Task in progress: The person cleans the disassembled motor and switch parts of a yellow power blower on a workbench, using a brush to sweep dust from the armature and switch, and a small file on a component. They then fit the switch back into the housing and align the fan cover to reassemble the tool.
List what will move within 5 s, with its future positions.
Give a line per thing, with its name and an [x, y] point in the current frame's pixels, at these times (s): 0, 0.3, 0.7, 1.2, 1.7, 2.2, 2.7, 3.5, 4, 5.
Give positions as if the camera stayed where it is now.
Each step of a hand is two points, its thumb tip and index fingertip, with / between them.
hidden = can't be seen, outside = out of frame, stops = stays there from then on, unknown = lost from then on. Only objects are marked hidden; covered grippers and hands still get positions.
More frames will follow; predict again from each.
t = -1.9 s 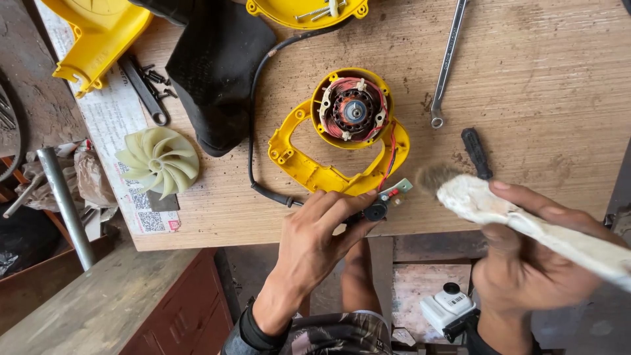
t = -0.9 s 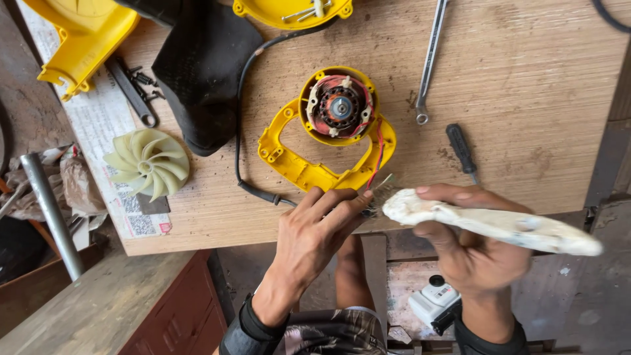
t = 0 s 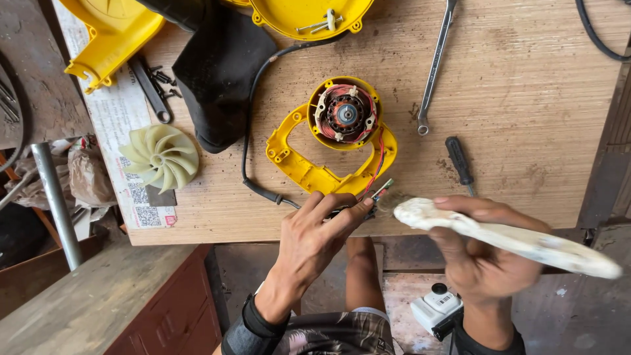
white-handled paintbrush: [485, 233] [475, 228] [472, 211] [474, 153] [429, 142] [415, 153] stops
flat gray metal scraper blade: [162, 196] [162, 196] [162, 196] [162, 196] [162, 196] [162, 196] [162, 196] [168, 223] [285, 271] [398, 245]
switch and green circuit board assembly with black dial: [370, 202] [367, 201] [369, 199] [342, 198] [334, 208] [318, 213] [321, 223] [321, 223] [321, 223] [329, 226]
left hand: [351, 224]/[370, 199] [354, 221]/[371, 196] [357, 216]/[372, 192] [347, 214]/[342, 184] [351, 221]/[341, 197] [343, 227]/[323, 190] [176, 207]/[152, 198] [170, 245]/[153, 231] [308, 301]/[295, 299] [357, 225]/[339, 197]
right hand: [448, 227]/[484, 207] [440, 227]/[477, 204] [438, 213]/[474, 189] [449, 153]/[483, 139] [434, 148]/[464, 124] [390, 192]/[391, 173] [402, 201]/[395, 185] [410, 207]/[413, 192] [387, 251]/[381, 222] [408, 238]/[417, 241]

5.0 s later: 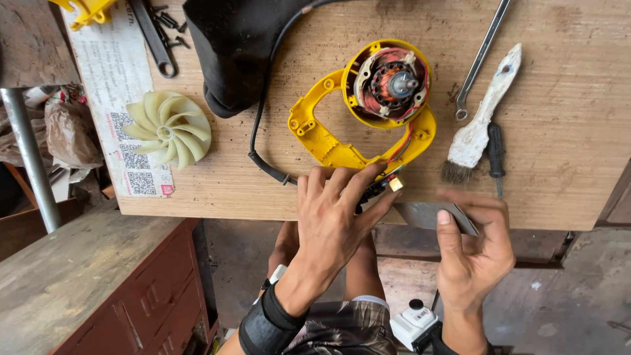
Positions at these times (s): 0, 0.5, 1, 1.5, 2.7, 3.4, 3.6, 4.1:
flat gray metal scraper blade: [436, 217] [427, 212] [419, 208] [419, 212] stops
left hand: [390, 193]/[377, 160] [393, 194]/[382, 168] [388, 198]/[382, 172] stops
right hand: [445, 210]/[454, 214] [419, 197]/[418, 190] [407, 193]/[406, 194] [411, 187]/[413, 193] [411, 190]/[412, 194] [412, 189]/[416, 196] [412, 199]/[416, 203] [412, 194]/[416, 199]

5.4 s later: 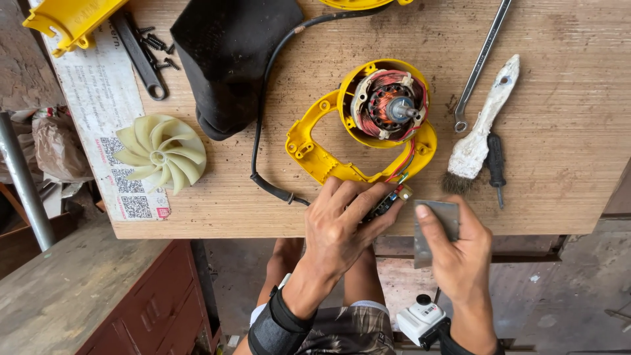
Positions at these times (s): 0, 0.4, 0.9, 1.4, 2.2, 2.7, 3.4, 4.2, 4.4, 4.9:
flat gray metal scraper blade: [436, 231] [427, 220] [430, 228] [441, 236] [427, 223] [431, 234] [431, 219] [422, 231] [422, 238] [419, 231]
right hand: [424, 211]/[425, 216] [415, 196]/[417, 200] [416, 205]/[419, 209] [430, 214]/[430, 220] [414, 202]/[416, 209] [417, 213]/[422, 222] [423, 219]/[418, 189] [417, 207]/[436, 191] [416, 216]/[437, 199] [412, 208]/[433, 195]

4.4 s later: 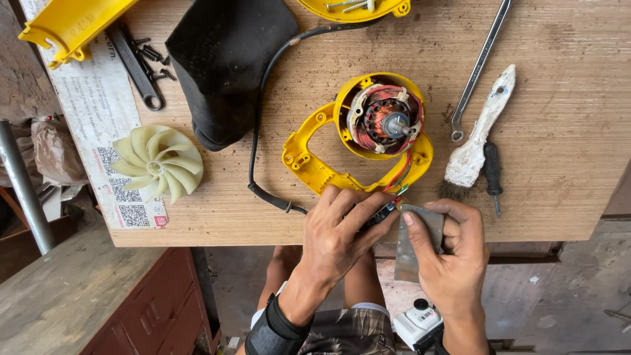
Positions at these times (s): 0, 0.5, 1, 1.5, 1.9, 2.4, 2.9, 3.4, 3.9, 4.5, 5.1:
white-handled paintbrush: [478, 136] [478, 136] [478, 136] [478, 136] [485, 131] [622, 188] [526, 249] [486, 301] [456, 316] [464, 278] [452, 266]
flat gray metal scraper blade: [418, 242] [415, 235] [420, 250] [517, 168] stops
switch and green circuit board assembly with black dial: [382, 213] [380, 210] [379, 212] [372, 214] [383, 210] [383, 200] [386, 198] [375, 208] [372, 211] [384, 206] [384, 205]
left hand: [391, 216]/[385, 192] [389, 215]/[384, 193] [388, 216]/[384, 194] [384, 217]/[380, 194] [388, 219]/[383, 190] [383, 207]/[374, 190] [385, 212]/[375, 188] [388, 220]/[374, 191] [396, 231]/[381, 193] [385, 221]/[375, 190] [382, 222]/[373, 190]
right hand: [412, 220]/[433, 203] [408, 211]/[429, 199] [410, 227]/[429, 212] [526, 145]/[565, 126] [465, 130]/[489, 132] [595, 160]/[617, 135] [488, 224]/[515, 197] [481, 272]/[519, 243] [452, 283]/[492, 276] [449, 248]/[470, 240] [443, 229]/[449, 222]

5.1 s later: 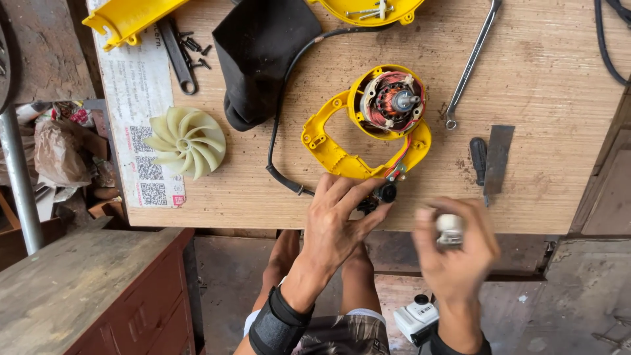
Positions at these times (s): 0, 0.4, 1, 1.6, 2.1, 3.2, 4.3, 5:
white-handled paintbrush: [450, 231] [422, 227] [426, 230] [425, 231] [420, 229] [416, 231] [418, 236] [480, 239]
right hand: [439, 213]/[443, 207] [381, 206]/[403, 192] [383, 207]/[406, 189] [384, 207]/[405, 193] [379, 210]/[408, 192] [383, 207]/[407, 197] [382, 209]/[408, 200] [496, 254]/[490, 219]

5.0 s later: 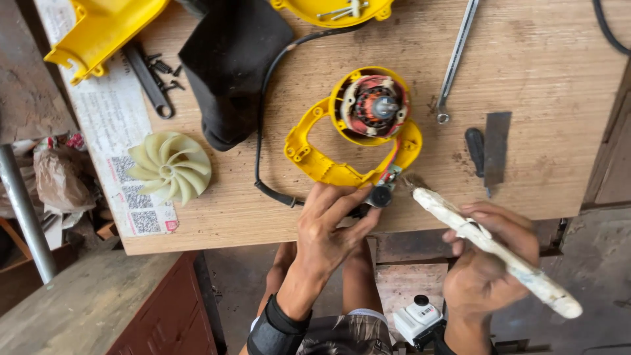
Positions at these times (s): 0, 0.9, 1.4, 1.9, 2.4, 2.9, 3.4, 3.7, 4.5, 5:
white-handled paintbrush: [477, 237] [462, 228] [448, 242] [488, 240] [507, 237] [461, 244] [458, 247] [443, 253] [483, 219] [521, 222]
switch and green circuit board assembly with black dial: [381, 194] [373, 188] [368, 193] [371, 198] [372, 192] [379, 192] [382, 198] [380, 198] [378, 196] [367, 203]
left hand: [376, 210]/[367, 187] [380, 202]/[369, 168] [371, 209]/[365, 178] [370, 208]/[371, 189] [379, 203]/[364, 177] [372, 193]/[370, 183] [376, 195]/[373, 191] [373, 196]/[370, 188] [376, 210]/[368, 180] [374, 211]/[364, 179]
right hand: [493, 253]/[487, 214] [460, 236]/[466, 209] [446, 246]/[467, 232] [490, 238]/[518, 225] [509, 252]/[537, 237] [448, 243]/[480, 237] [449, 253]/[466, 238] [447, 259]/[472, 254] [473, 211]/[475, 201] [511, 236]/[517, 210]

